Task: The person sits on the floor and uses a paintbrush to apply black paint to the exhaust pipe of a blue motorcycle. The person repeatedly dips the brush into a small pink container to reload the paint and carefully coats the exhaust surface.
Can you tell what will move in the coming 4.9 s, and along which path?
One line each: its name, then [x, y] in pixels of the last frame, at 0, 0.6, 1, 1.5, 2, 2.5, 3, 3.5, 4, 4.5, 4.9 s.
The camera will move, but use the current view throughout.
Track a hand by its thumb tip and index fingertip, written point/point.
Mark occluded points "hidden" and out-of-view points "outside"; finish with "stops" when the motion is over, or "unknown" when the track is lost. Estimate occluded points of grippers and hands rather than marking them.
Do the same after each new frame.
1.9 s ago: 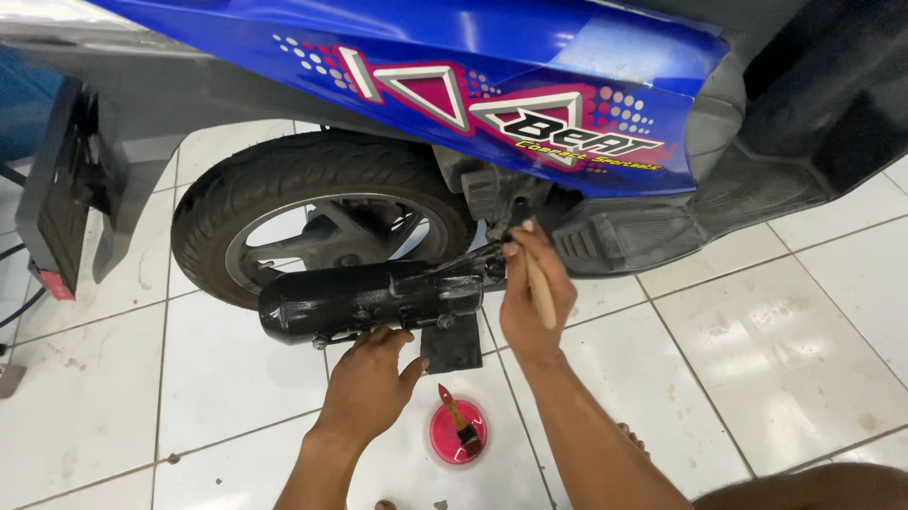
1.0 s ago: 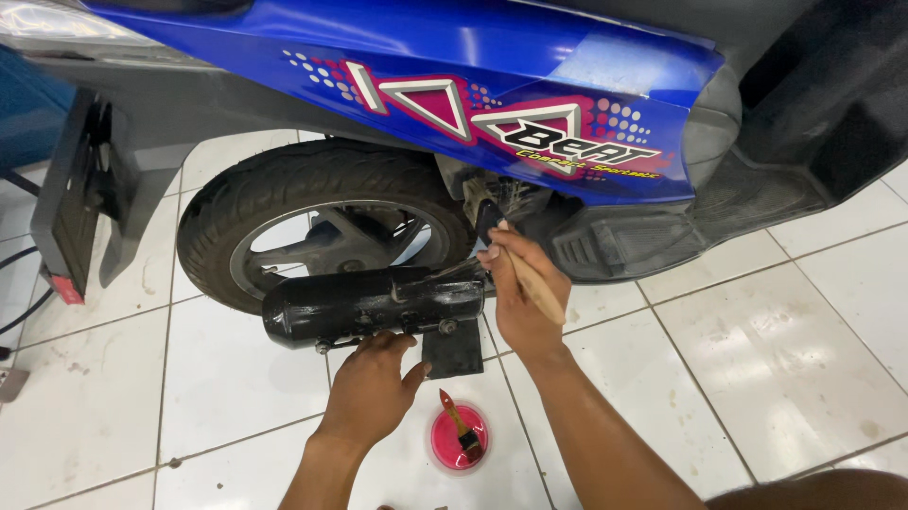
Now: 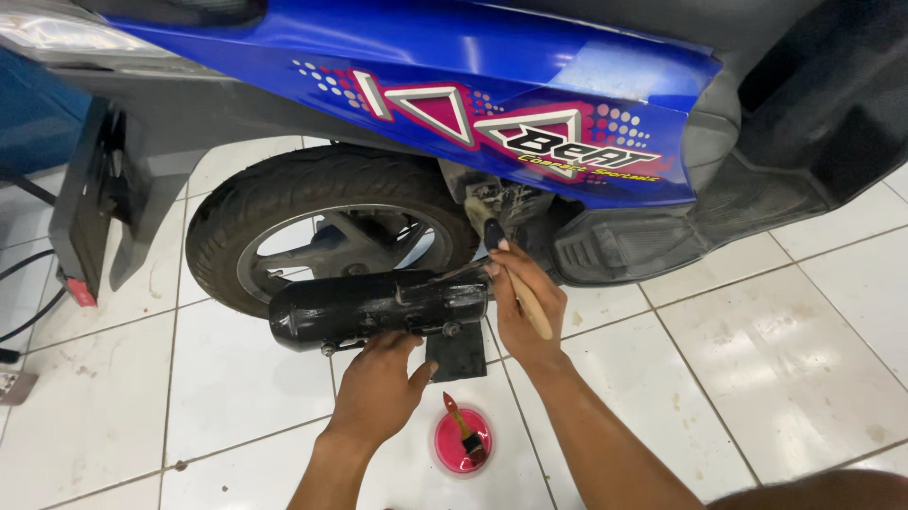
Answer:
wooden-handled paintbrush: [509, 269] [537, 277] [545, 265] [511, 262] [523, 265] [563, 263] [551, 255] [526, 265] [538, 266] [532, 279] [539, 271]
left hand: [431, 366]/[421, 345] [432, 358]/[426, 332] [433, 362]/[424, 338] [435, 352]/[418, 316] [439, 321]/[436, 303] [454, 292]/[452, 279] [457, 303]/[450, 287] [454, 311]/[448, 292] [452, 314]/[446, 295] stops
right hand: [496, 271]/[491, 257] [522, 271]/[517, 262] [533, 264]/[529, 248] [493, 263]/[490, 248] [507, 272]/[503, 255] [547, 255]/[539, 246] [537, 252]/[532, 241] [514, 261]/[508, 252] [522, 265]/[517, 254] [518, 278]/[518, 272] [530, 268]/[523, 262]

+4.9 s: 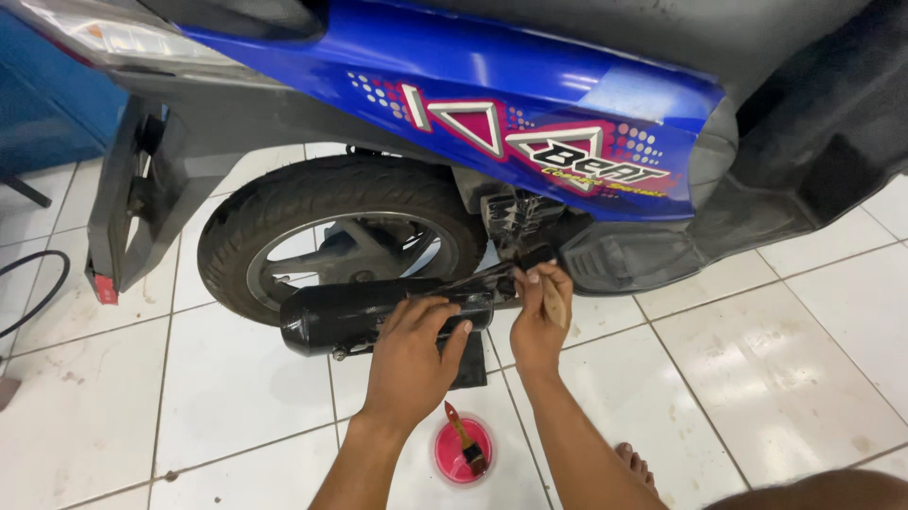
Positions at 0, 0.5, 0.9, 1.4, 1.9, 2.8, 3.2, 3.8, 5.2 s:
wooden-handled paintbrush: [545, 280] [531, 278] [548, 274] [546, 277] [488, 288] [499, 278] [537, 265] [509, 269] [536, 258]
right hand: [537, 277]/[529, 272] [527, 280]/[522, 275] [546, 271]/[542, 267] [528, 275]/[526, 271] [475, 295]/[471, 287] [487, 291]/[481, 282] [523, 271]/[515, 270] [505, 272]/[484, 269] [537, 263]/[512, 256]

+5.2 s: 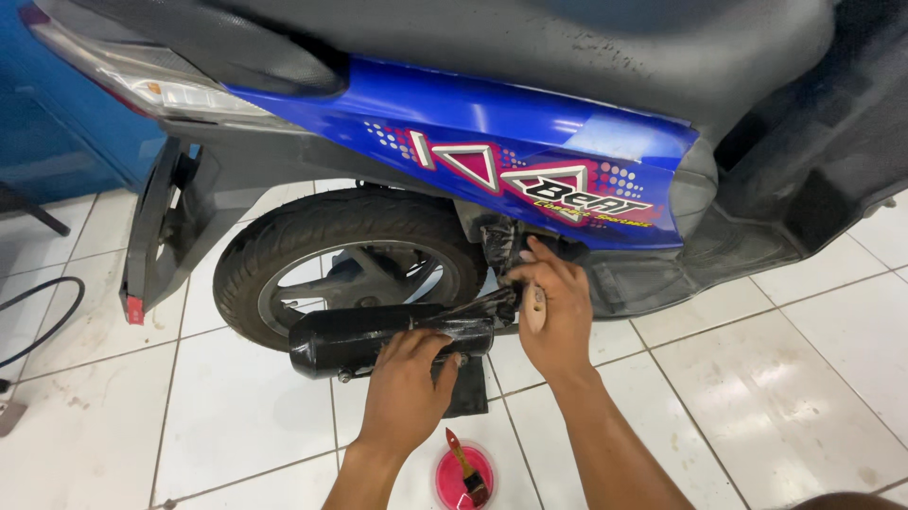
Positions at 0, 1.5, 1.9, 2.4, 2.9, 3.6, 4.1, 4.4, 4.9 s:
wooden-handled paintbrush: [532, 283] [525, 312] [541, 294] [533, 310] [511, 310] [535, 309] [516, 325] [530, 321] [508, 333]
left hand: [455, 358]/[450, 341] [454, 356]/[442, 318] [453, 357]/[439, 321] [445, 358]/[432, 323] [451, 361]/[438, 324] [455, 361]/[442, 326] [449, 361]/[437, 328] [446, 361]/[433, 333] [444, 364]/[432, 336]
right hand: [533, 288]/[509, 281] [513, 321]/[501, 321] [524, 299]/[515, 294] [527, 317]/[523, 315] [508, 313]/[499, 318] [532, 309]/[517, 312] [511, 345]/[503, 328] [530, 335]/[517, 328] [505, 346]/[495, 342]

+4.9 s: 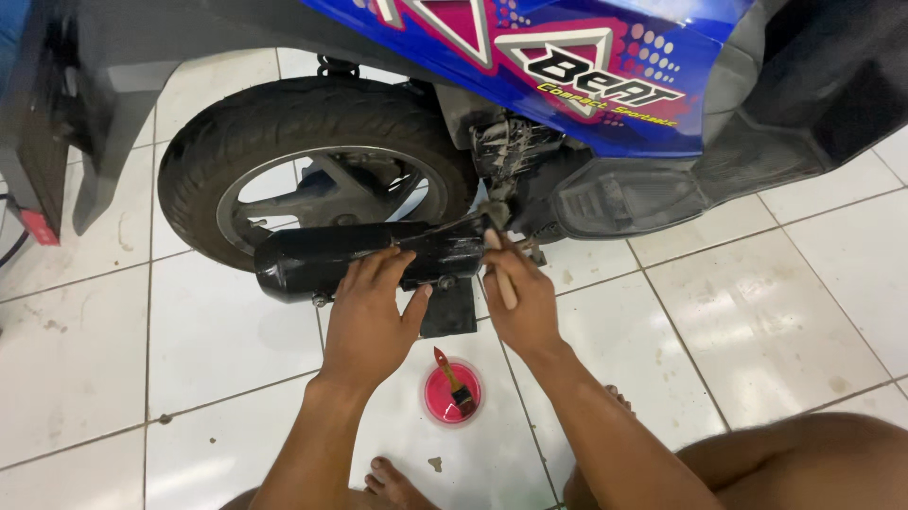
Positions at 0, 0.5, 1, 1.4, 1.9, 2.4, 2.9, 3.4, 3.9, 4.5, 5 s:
wooden-handled paintbrush: [497, 255] [507, 251] [514, 243] [455, 276] [497, 260] [488, 265] [474, 270] [487, 270] [488, 262] [481, 278] [507, 334]
left hand: [426, 288]/[412, 258] [425, 290]/[412, 260] [417, 291]/[402, 263] [365, 285]/[364, 284] [363, 299]/[359, 287] [377, 298]/[369, 286] [385, 296]/[379, 282] [396, 293]/[390, 279] [393, 288]/[391, 277] [397, 297]/[395, 286] [408, 360]/[410, 351]
right hand: [493, 269]/[482, 265] [500, 267]/[488, 265] [512, 254]/[500, 245] [455, 293]/[444, 283] [498, 277]/[485, 267] [493, 277]/[479, 270] [476, 281]/[463, 274] [485, 284]/[473, 277] [490, 272]/[480, 266] [485, 289]/[479, 271] [519, 337]/[522, 334]

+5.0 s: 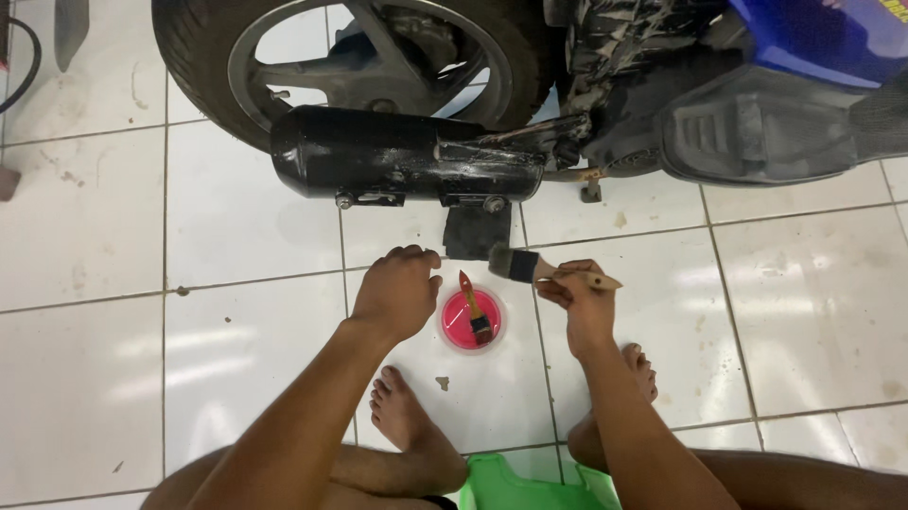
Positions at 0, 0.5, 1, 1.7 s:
wooden-handled paintbrush: [546, 271] [496, 317] [495, 322] [491, 323]
left hand: [431, 280]/[434, 269] [441, 307]/[444, 300] [458, 305]/[456, 307] [476, 272]/[473, 256]
right hand: [558, 275]/[561, 272] [497, 317]/[500, 312] [494, 322]/[504, 323] [501, 259]/[501, 258]

